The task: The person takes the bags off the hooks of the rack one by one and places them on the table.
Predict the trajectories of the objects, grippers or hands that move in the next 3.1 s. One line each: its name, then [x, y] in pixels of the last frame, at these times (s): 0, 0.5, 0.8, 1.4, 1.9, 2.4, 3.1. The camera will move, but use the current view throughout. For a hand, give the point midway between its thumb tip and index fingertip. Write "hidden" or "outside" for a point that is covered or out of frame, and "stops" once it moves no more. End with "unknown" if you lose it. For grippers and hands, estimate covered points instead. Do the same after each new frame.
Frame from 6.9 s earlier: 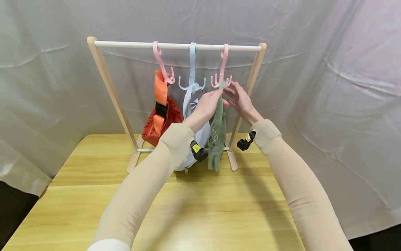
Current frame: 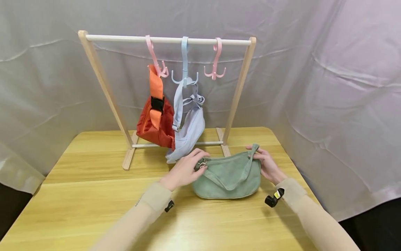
green shoulder bag: [227, 178] [234, 181] [242, 183] [243, 185] [242, 183] [240, 179] [240, 179]
left hand: [210, 162] [214, 162] [217, 167] [232, 190] [229, 189] [227, 188] [228, 173]
right hand: [249, 152] [255, 153] [259, 153] [261, 158] [258, 162] [256, 162] [254, 154]

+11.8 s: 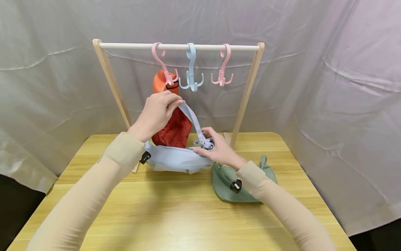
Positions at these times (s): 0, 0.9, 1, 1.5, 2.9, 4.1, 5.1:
light blue sling bag: [179, 158] [172, 168] [172, 168] [169, 172] [170, 176] [174, 172] [173, 193]
left hand: [184, 102] [174, 109] [173, 110] [168, 116] [155, 151] [156, 163] [151, 175]
right hand: [198, 141] [189, 168] [188, 169] [190, 168] [191, 173] [192, 166] [192, 167]

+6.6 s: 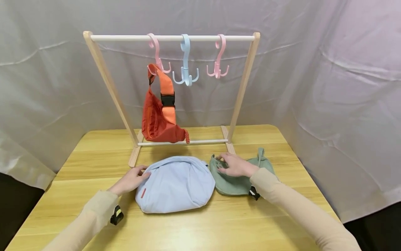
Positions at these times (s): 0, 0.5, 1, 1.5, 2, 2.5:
left hand: [152, 171] [152, 172] [151, 173] [152, 174] [149, 168] [139, 132]
right hand: [219, 164] [214, 162] [200, 163] [199, 166] [198, 161] [186, 133]

